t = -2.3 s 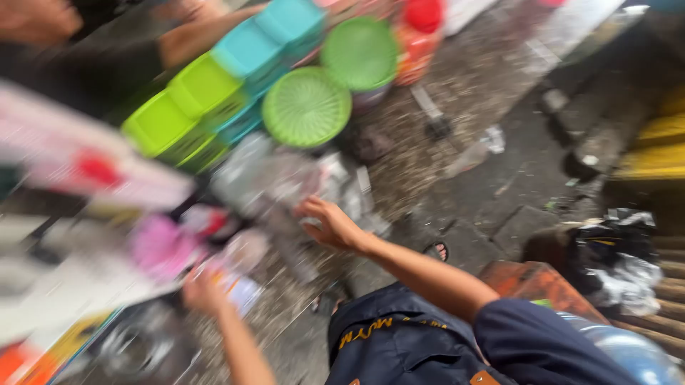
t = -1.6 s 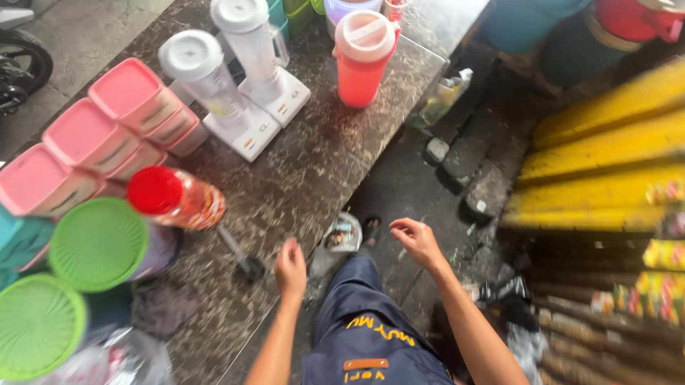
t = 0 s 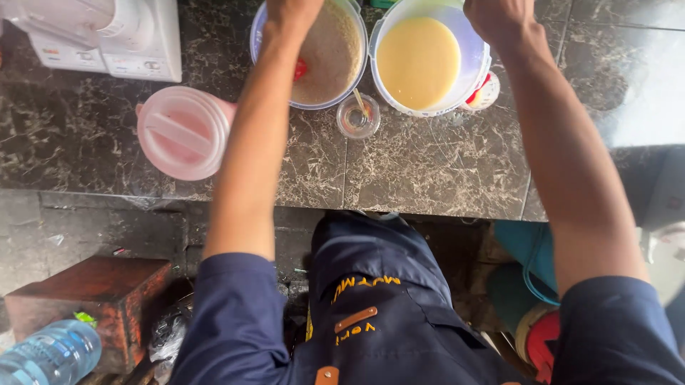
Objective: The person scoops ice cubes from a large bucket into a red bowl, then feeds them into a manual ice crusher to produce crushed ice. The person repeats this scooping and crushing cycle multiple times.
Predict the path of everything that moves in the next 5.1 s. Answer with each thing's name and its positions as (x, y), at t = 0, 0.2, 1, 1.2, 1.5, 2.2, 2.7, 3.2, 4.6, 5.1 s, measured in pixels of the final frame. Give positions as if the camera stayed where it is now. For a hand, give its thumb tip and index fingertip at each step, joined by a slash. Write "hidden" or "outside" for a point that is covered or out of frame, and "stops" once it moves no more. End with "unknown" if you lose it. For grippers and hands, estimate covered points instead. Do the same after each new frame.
red and black bowl: hidden hidden (570, 359) (570, 359) (570, 359) (564, 327) (547, 300) (557, 318) outside outside
round green ribbed lid: hidden (250, 28) (372, 72) outside stops
round green ribbed lid: hidden (438, 22) outside stops

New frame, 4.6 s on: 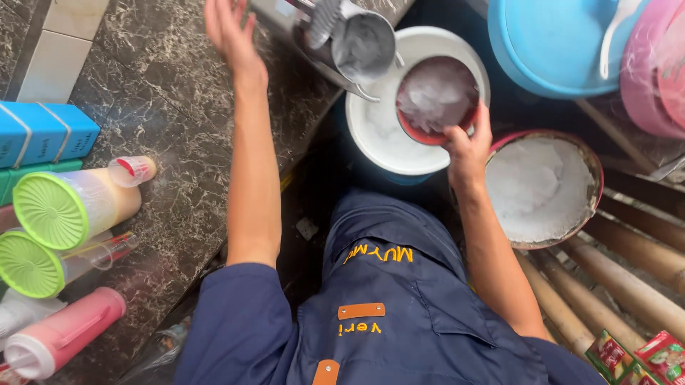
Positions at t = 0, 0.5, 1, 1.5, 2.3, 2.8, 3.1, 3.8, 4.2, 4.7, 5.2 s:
red and black bowl: (438, 101) (391, 30) (509, 168) (519, 172) (512, 150) (507, 132) (518, 109) (489, 132) (520, 159) (488, 188) (478, 173)
ice crusher press lid with red handle: (324, 21) hidden hidden hidden hidden hidden hidden hidden hidden (302, 44) (330, 48)
right hand: (450, 130)/(469, 95) (383, 71)/(439, 37) (508, 183)/(529, 185) (510, 181)/(535, 186) (492, 174)/(493, 148) (483, 152)/(481, 133) (505, 135)/(522, 112) (484, 153)/(493, 130) (505, 184)/(515, 166) (489, 209)/(499, 181) (486, 191)/(496, 165)

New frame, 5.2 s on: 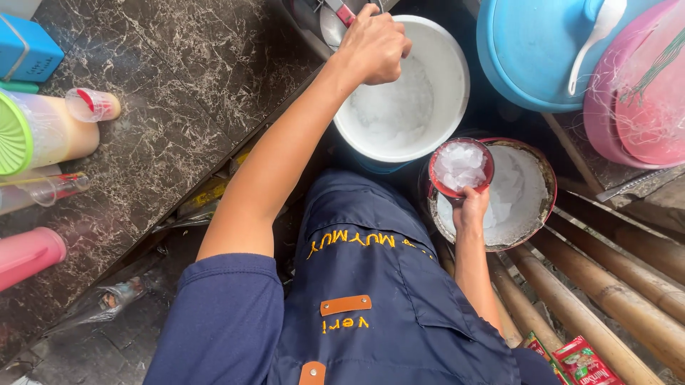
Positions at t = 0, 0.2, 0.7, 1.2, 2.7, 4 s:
red and black bowl: (461, 168) (453, 166) (437, 160) (431, 167) (434, 161) (438, 160)
ice crusher press lid with red handle: (340, 11) (336, 1) outside outside outside outside
left hand: (387, 54)/(395, 57) (391, 53)/(394, 54) (392, 46)/(393, 47) (398, 46)/(400, 46) (410, 45)/(415, 46) (417, 42)/(413, 46)
right hand: (461, 189)/(473, 167) (455, 185)/(471, 158) (442, 179)/(451, 159) (438, 183)/(446, 165) (439, 182)/(448, 161) (442, 182)/(452, 162)

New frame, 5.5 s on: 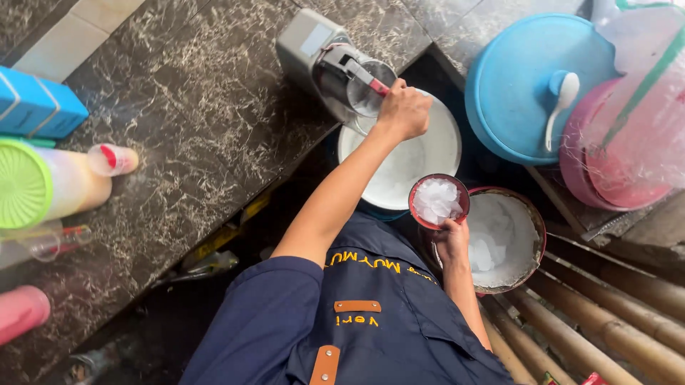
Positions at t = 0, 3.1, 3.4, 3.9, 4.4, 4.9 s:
red and black bowl: (439, 202) (441, 185) (474, 203) (475, 208) (434, 208) (437, 201)
left hand: (422, 112)/(419, 112) (353, 84)/(370, 83) (361, 85)/(381, 79) (362, 81)/(383, 76) stops
right hand: (443, 224)/(450, 204) (441, 193)/(447, 184) (477, 216)/(483, 196) (469, 211)/(493, 210) (442, 201)/(436, 205) (437, 210)/(455, 205)

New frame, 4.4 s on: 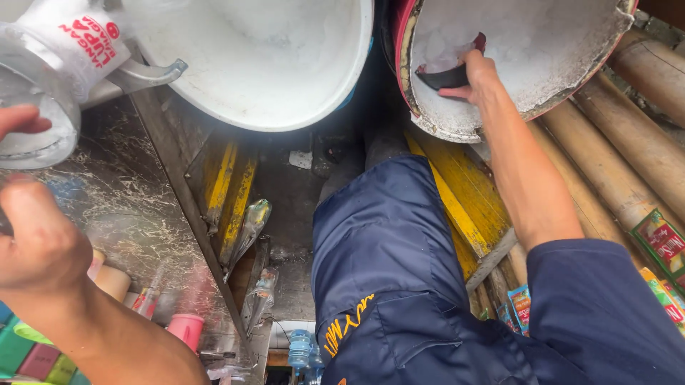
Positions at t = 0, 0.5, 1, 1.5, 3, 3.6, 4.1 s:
red and black bowl: (454, 68) (453, 56) (439, 70) (475, 97) (389, 162) stops
ice crusher press lid with red handle: hidden hidden hidden outside (100, 143) (112, 134) (104, 127)
left hand: (31, 203)/(45, 151) (48, 192)/(56, 133) (54, 186)/(66, 130) (60, 173)/(70, 143) (161, 127)/(167, 123) (172, 115)/(174, 112) (170, 112)/(175, 107)
right hand: (461, 52)/(457, 58) (460, 70)/(490, 40) (457, 82)/(455, 41) (481, 130)/(485, 90) (412, 194)/(405, 143) (405, 191)/(399, 142) (405, 191)/(401, 138)

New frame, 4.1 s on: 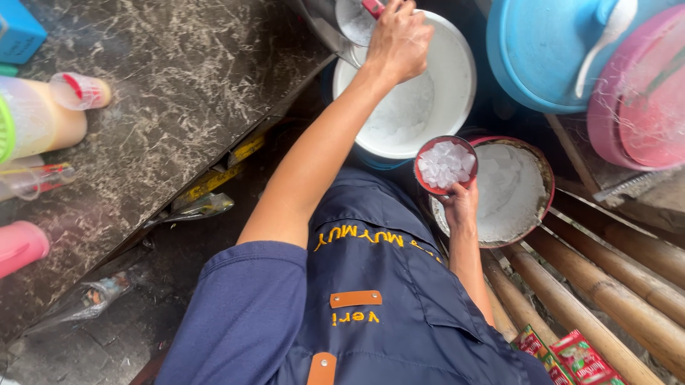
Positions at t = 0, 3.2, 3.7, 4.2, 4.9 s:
red and black bowl: (445, 166) (503, 135) (498, 128) (485, 133) (501, 178)
right hand: (449, 189)/(460, 161) (491, 149)/(518, 131) (493, 139)/(521, 127) (480, 136)/(492, 121) (494, 191)/(505, 180)

